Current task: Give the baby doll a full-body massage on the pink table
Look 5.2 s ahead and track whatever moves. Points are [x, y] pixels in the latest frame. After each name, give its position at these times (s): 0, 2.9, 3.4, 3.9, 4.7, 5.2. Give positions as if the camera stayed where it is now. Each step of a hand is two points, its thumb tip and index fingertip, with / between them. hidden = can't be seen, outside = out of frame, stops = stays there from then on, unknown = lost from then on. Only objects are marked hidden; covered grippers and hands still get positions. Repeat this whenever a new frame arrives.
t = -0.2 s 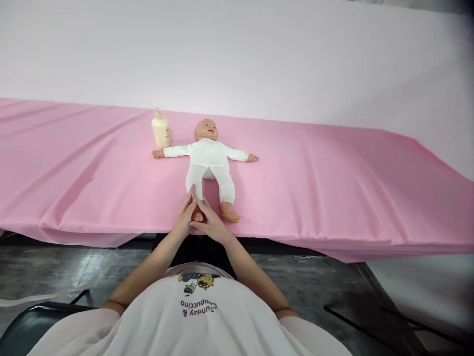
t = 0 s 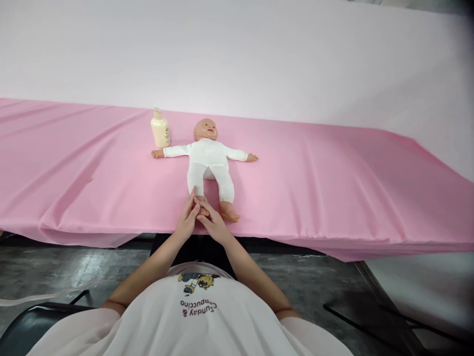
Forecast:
right hand: [195, 216]/[192, 197] [202, 208]/[204, 203] [223, 217]/[224, 209] [221, 217]/[228, 205] [219, 210]/[222, 193] [217, 213]/[215, 210]

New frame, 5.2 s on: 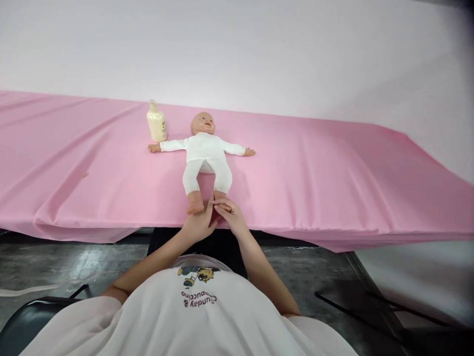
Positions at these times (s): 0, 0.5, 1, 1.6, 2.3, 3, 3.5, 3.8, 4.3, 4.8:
right hand: [214, 206]/[212, 204] [213, 206]/[221, 188] [219, 203]/[231, 185] [212, 210]/[214, 192] [213, 209]/[221, 185] [221, 205]/[216, 199] [238, 200]/[216, 195] [240, 200]/[217, 192] [215, 207]/[222, 188] [237, 199]/[219, 192]

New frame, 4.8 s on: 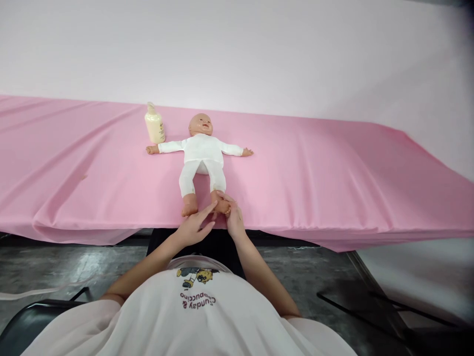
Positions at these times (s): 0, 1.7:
left hand: [212, 222]/[216, 200] [183, 122]/[191, 128]
right hand: [234, 200]/[216, 192] [214, 159]/[218, 147]

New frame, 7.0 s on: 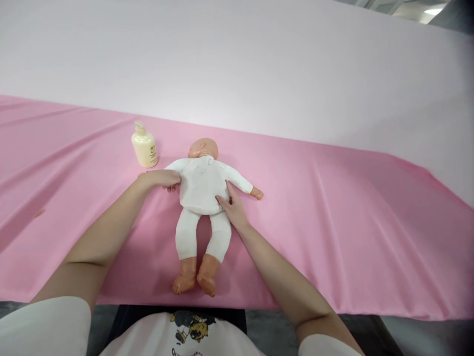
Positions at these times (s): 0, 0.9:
left hand: [183, 177]/[179, 181] [203, 177]/[206, 172]

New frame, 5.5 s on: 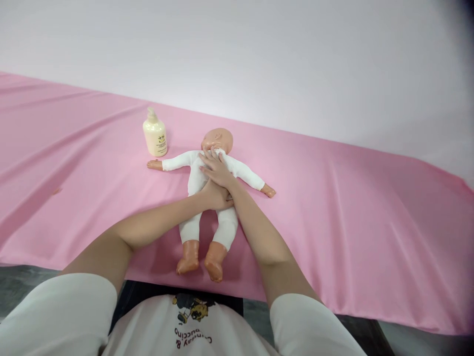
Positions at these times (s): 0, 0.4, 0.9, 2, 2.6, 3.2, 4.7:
right hand: [199, 167]/[197, 154] [219, 172]/[214, 160] [213, 176]/[208, 170] [222, 172]/[230, 184] [213, 196]/[209, 197] [220, 172]/[210, 163] [216, 167]/[211, 158]

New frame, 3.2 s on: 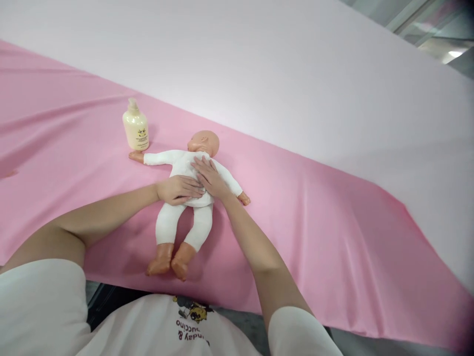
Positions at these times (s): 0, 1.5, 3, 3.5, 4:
left hand: [193, 201]/[201, 201] [195, 180]/[197, 187] [193, 193]/[194, 191] [196, 187]/[195, 187] [195, 179]/[195, 179]
right hand: [198, 174]/[190, 164] [195, 169]/[193, 159] [205, 193]/[198, 197] unknown

